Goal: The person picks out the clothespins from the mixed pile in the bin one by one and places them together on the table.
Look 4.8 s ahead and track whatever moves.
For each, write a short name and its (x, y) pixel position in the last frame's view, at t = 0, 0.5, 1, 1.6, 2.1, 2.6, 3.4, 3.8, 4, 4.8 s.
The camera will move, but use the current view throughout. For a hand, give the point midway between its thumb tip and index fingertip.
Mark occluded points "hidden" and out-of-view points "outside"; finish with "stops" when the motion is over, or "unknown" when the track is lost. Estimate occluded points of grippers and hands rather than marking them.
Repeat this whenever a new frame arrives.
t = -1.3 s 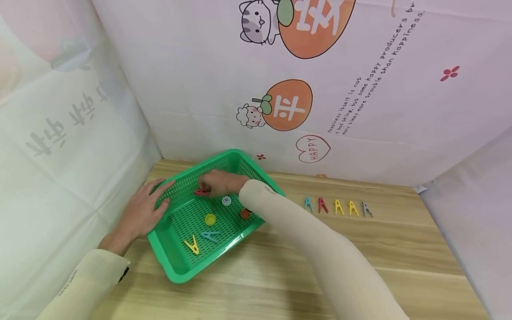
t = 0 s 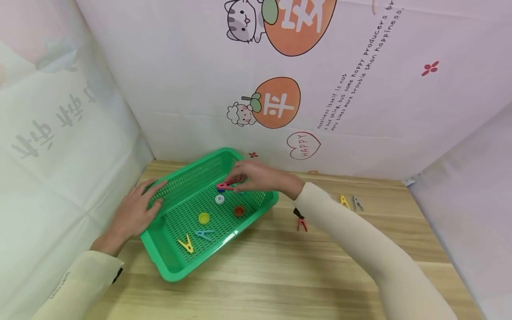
red clothespin: (226, 187) (252, 187) (274, 188) (302, 200) (318, 206) (322, 216) (320, 222) stops
right hand: (235, 189) (260, 189) (283, 192) (311, 203) (326, 210) (328, 219) (323, 227) (320, 228) (320, 230) (324, 209)

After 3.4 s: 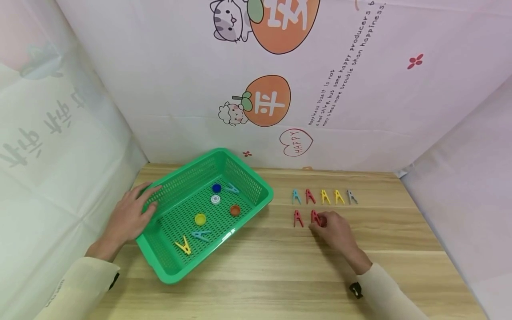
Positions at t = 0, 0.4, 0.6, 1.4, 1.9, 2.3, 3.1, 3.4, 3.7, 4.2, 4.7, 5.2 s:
right hand: (318, 223) (316, 224) (316, 225) (319, 204) (300, 202) (281, 194) (235, 186) (226, 190) (217, 203) (210, 223) (207, 228) (200, 235)

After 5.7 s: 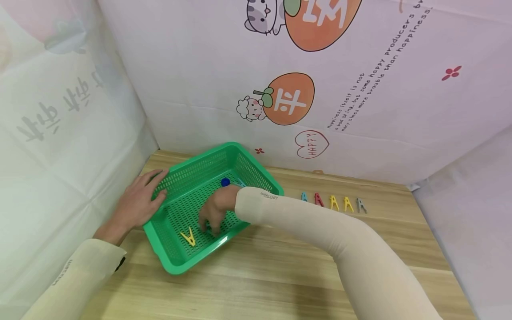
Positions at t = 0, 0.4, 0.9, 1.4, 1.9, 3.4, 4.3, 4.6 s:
light blue clothespin: (208, 228) (208, 229) (209, 226) (217, 215) (218, 208) (264, 194) (315, 205) (328, 209)
right hand: (213, 236) (215, 239) (218, 236) (226, 226) (229, 217) (274, 207) (323, 217) (332, 219)

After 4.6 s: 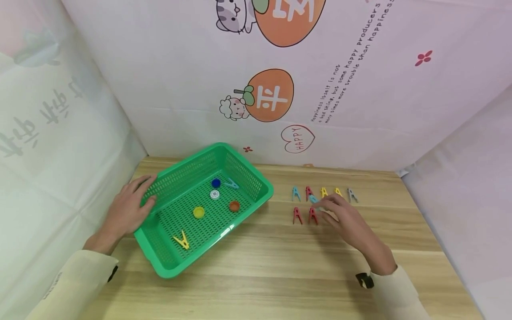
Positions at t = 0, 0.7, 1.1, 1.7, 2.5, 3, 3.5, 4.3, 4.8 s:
light blue clothespin: (316, 202) (331, 210) (330, 213) stops
right hand: (320, 212) (334, 216) (332, 219) (330, 220) (331, 219) (335, 210) (325, 206) (304, 197) (293, 194)

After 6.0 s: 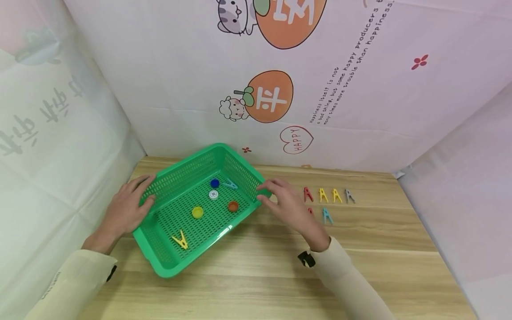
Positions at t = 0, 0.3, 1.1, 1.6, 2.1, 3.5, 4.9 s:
yellow clothespin: (181, 241) (181, 241) (181, 241) (181, 241) (181, 241) (180, 241) (194, 220)
right hand: (261, 195) (252, 197) (228, 204) (214, 208) (201, 212) (196, 241) (201, 221)

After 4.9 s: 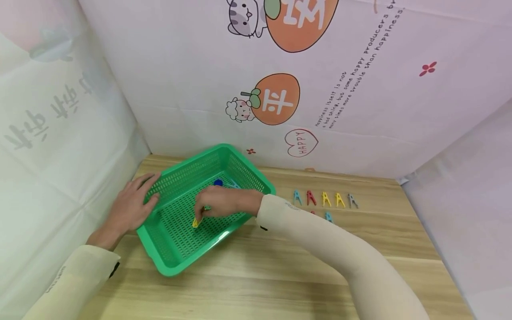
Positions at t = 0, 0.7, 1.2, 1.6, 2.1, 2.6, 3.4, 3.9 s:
yellow clothespin: (198, 220) (208, 202) (226, 191) (242, 189) (270, 185) (293, 189) (344, 200) (358, 210)
right hand: (204, 221) (218, 206) (236, 200) (253, 198) (279, 195) (302, 201) (350, 212) (364, 219)

